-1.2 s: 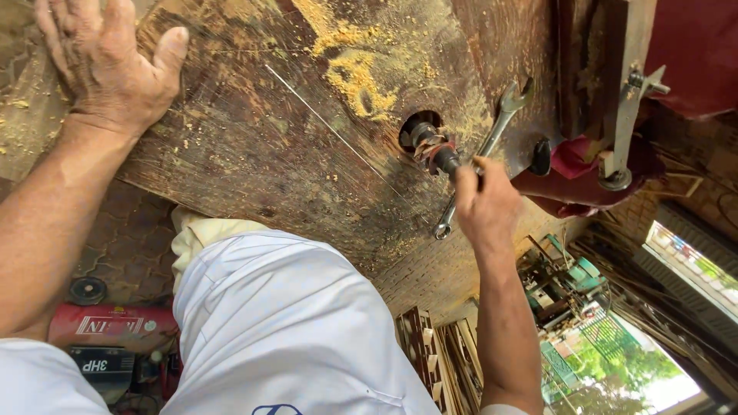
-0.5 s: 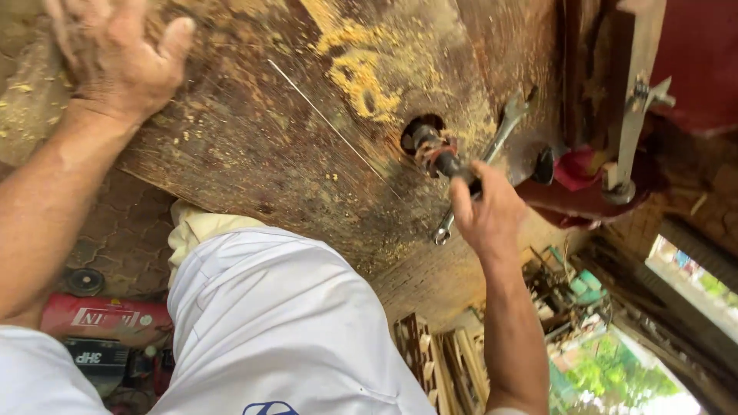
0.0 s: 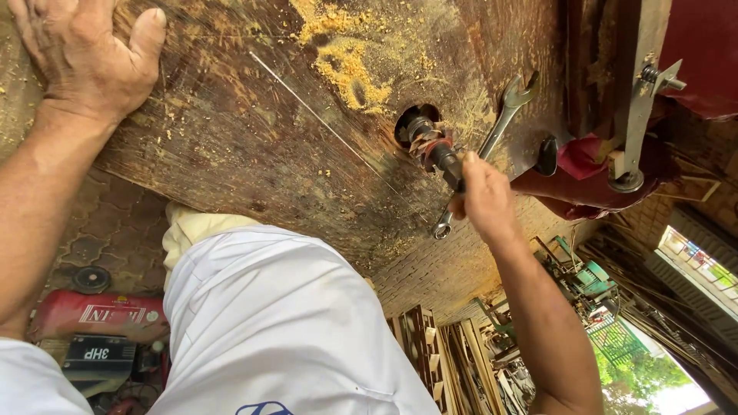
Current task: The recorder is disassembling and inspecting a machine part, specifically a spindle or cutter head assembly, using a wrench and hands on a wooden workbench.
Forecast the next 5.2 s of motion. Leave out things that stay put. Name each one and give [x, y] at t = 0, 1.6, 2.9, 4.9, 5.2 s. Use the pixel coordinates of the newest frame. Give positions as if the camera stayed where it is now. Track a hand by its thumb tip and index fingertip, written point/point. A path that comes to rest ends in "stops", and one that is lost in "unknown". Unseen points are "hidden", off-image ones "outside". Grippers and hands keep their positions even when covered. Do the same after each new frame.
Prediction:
left hand: [139, 44]/[118, 14] [143, 34]/outside unknown
right hand: [467, 159]/[451, 169] [438, 176]/[466, 158] [447, 169]/[471, 145] [446, 176]/[477, 144] [469, 161]/[481, 149]

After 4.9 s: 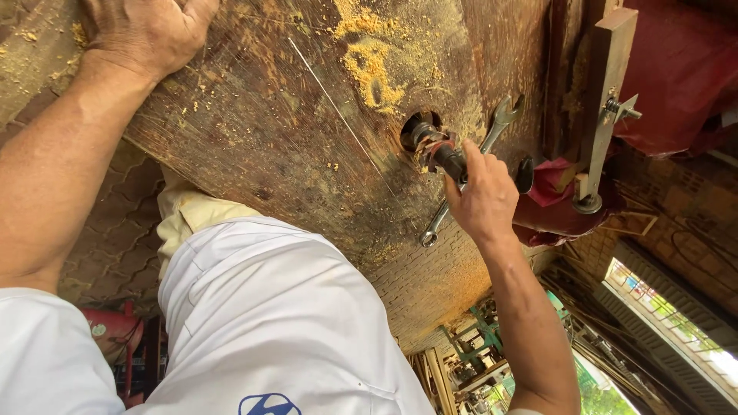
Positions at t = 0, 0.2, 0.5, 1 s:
right hand: [451, 169]/[479, 142] [472, 156]/[480, 149] [471, 155]/[471, 151] [451, 169]/[464, 164]

